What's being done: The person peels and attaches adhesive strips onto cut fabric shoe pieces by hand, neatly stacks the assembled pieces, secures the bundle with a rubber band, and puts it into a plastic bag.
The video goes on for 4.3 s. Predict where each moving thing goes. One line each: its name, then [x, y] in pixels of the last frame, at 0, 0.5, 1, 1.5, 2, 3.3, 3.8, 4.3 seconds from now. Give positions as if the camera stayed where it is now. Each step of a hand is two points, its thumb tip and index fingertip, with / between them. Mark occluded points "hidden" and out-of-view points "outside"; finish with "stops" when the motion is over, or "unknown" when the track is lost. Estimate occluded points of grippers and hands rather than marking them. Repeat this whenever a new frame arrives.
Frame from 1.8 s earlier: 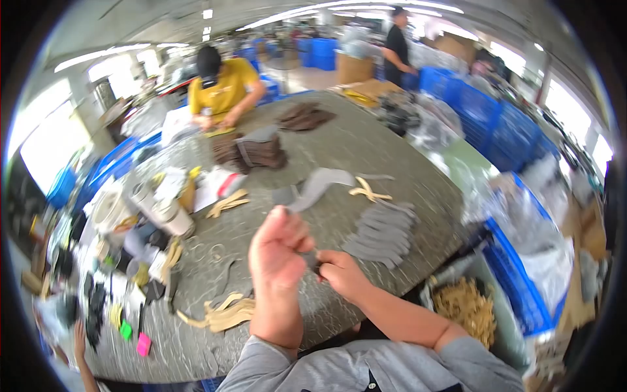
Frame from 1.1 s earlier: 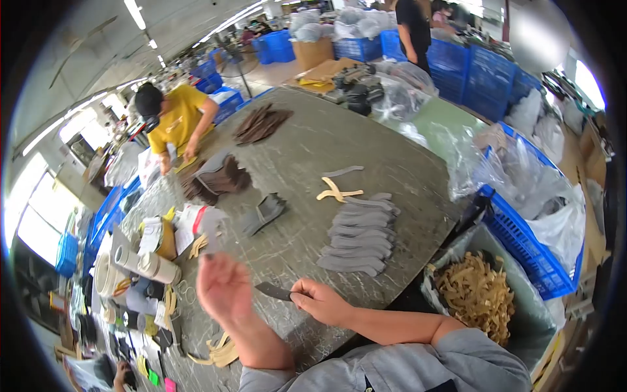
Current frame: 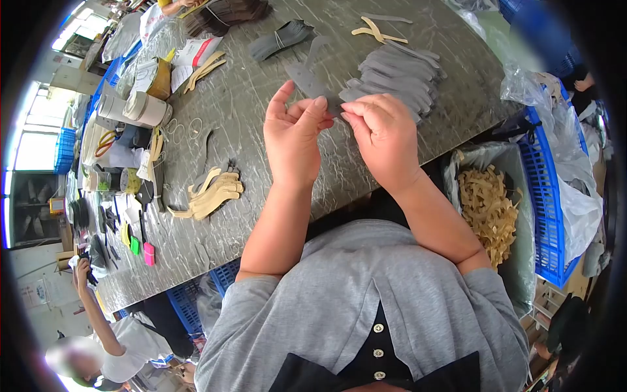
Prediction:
grey perforated fabric shoe piece: [323, 97] [318, 99] [317, 100] [308, 97] [309, 97] [300, 118] [318, 163] [323, 171]
translucent adhesive strip: [312, 55] [319, 61] [312, 58] [305, 55] [296, 52] [254, 41] [279, 48] [322, 65]
left hand: [320, 99]/[294, 85] [322, 107]/[302, 90] [318, 103]/[310, 92] [294, 94]/[293, 84] [301, 101]/[284, 81] [243, 103]/[244, 75] [325, 155]/[275, 77] [325, 145]/[308, 97]
right hand: [346, 117]/[350, 108] [342, 114]/[348, 105] [331, 112]/[339, 110] [317, 93]/[319, 93] [323, 106]/[322, 105] [333, 116]/[330, 110] [334, 141]/[340, 141] [342, 147]/[344, 144]

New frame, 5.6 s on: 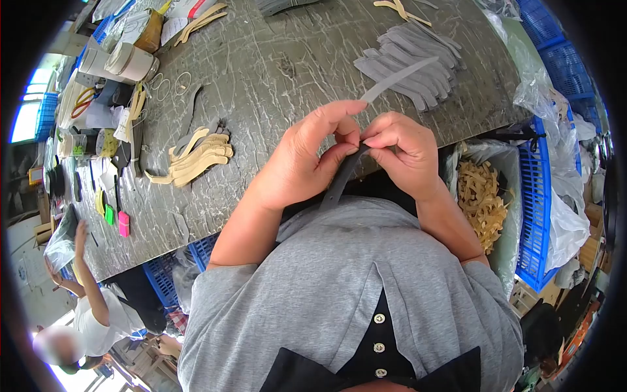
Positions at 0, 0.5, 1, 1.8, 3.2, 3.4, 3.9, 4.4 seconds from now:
grey perforated fabric shoe piece: [346, 169] [330, 143] [317, 140] [317, 140] [317, 140] [317, 140] [317, 140] [321, 136]
translucent adhesive strip: [397, 76] [298, 62] [305, 97] [320, 135] [320, 137] [309, 141] [301, 145] [321, 135]
left hand: [347, 148]/[360, 104] [269, 91]/[263, 78] [254, 120]/[254, 119] [282, 145]/[278, 143] [283, 147]/[279, 149] [284, 148]/[280, 150] [260, 152]/[257, 152] [292, 151]/[280, 141]
right hand: [365, 148]/[370, 144] [350, 143]/[353, 137] [361, 118]/[356, 109] [357, 128]/[356, 125] [356, 131]/[360, 124] [339, 149]/[321, 136] [341, 151]/[318, 138] [385, 141]/[389, 127]

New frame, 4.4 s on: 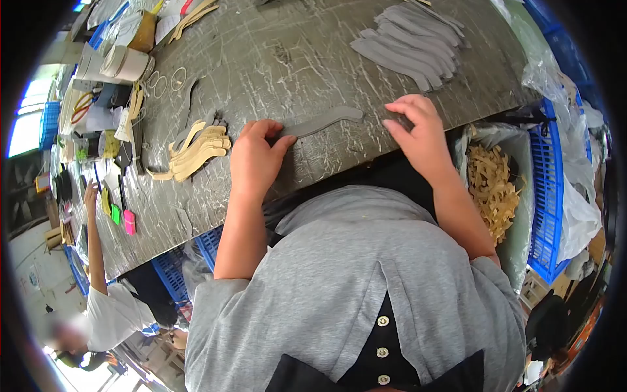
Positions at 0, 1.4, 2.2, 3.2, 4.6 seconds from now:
grey perforated fabric shoe piece: [319, 122] [327, 110] stops
translucent adhesive strip: [319, 121] [200, 105] [323, 116] [314, 96] [328, 109]
left hand: [290, 139]/[278, 129] [157, 117]/[165, 117] [283, 123]/[274, 114] [246, 111]/[235, 110] [291, 123]/[285, 124]
right hand: [387, 124]/[391, 109] [363, 121]/[361, 109] [373, 116]/[369, 115] [374, 104]/[384, 95] [365, 94]/[368, 84]

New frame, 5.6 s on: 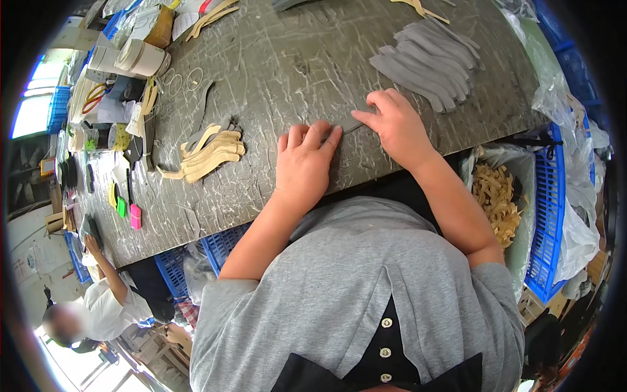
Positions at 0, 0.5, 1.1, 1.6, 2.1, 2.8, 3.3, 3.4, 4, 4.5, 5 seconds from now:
grey perforated fabric shoe piece: [346, 124] [336, 131] [450, 74] hidden hidden hidden hidden hidden hidden hidden hidden
translucent adhesive strip: [346, 123] [335, 128] [424, 77] hidden hidden hidden hidden hidden hidden hidden hidden
stack of grey fabric shoe pieces: [422, 70] [422, 70] [433, 65] [441, 68] [439, 85] [424, 105] [420, 105] [423, 104] [407, 105] [404, 100] [399, 94]
left hand: [319, 151]/[334, 129] [295, 139]/[293, 130] [404, 79]/[407, 40] [416, 77]/[436, 46] [427, 93]/[429, 64] [418, 130]/[426, 79] [409, 108]/[413, 78] [407, 92]/[413, 83] [412, 84]/[410, 73] [392, 96]/[399, 68] [392, 85]/[393, 52]
right hand: [374, 123]/[357, 111] [385, 136]/[366, 118] [441, 100]/[451, 80] [448, 92]/[475, 62] [448, 101]/[477, 66] [430, 127]/[446, 76] [420, 126]/[442, 72] [418, 124]/[445, 70] [418, 123]/[442, 69] [409, 119]/[422, 62] [406, 125]/[412, 100]

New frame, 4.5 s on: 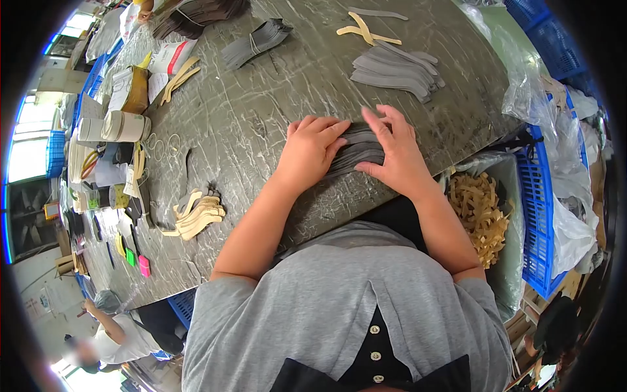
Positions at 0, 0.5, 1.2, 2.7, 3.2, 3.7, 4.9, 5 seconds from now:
stack of grey fabric shoe pieces: [355, 148] [350, 142] [347, 148] [365, 157] [364, 147] [363, 150] [363, 143] [367, 140]
left hand: [341, 147]/[345, 117] [341, 135]/[338, 101] [341, 141]/[348, 110] [349, 188]/[353, 129] [356, 170]/[342, 114] [348, 172]/[337, 141] [351, 172]/[359, 154] [347, 157]/[356, 133]
right hand: [360, 167]/[362, 112] [359, 173]/[360, 149] [363, 184]/[362, 168] [371, 181]/[373, 123] [370, 173]/[373, 125] [378, 148]/[379, 125] [370, 143]/[364, 114] [369, 151]/[365, 114]

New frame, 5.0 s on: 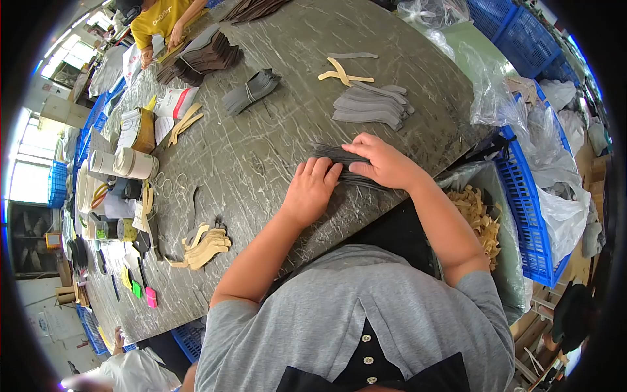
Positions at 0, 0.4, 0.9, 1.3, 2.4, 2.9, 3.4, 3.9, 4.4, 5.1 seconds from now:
stack of grey fabric shoe pieces: [348, 168] [344, 165] [360, 163] [361, 163] [352, 175] [350, 182] [362, 151] [368, 153] [364, 156] [358, 162]
left hand: [334, 185]/[339, 164] [340, 186]/[334, 139] [351, 191]/[344, 141] [355, 183]/[353, 142] [347, 176]/[339, 141] [342, 148]/[354, 143] [361, 119]/[369, 101] [367, 139]/[375, 123] [335, 104]/[341, 105] [351, 138]/[351, 133]
right hand: [352, 178]/[345, 147] [357, 187]/[353, 145] [367, 186]/[380, 132] [359, 184]/[364, 144] [358, 195]/[358, 162] [360, 207]/[363, 171] [366, 174]/[375, 136] [371, 179]/[388, 132] [371, 184]/[383, 130] [365, 184]/[376, 131]

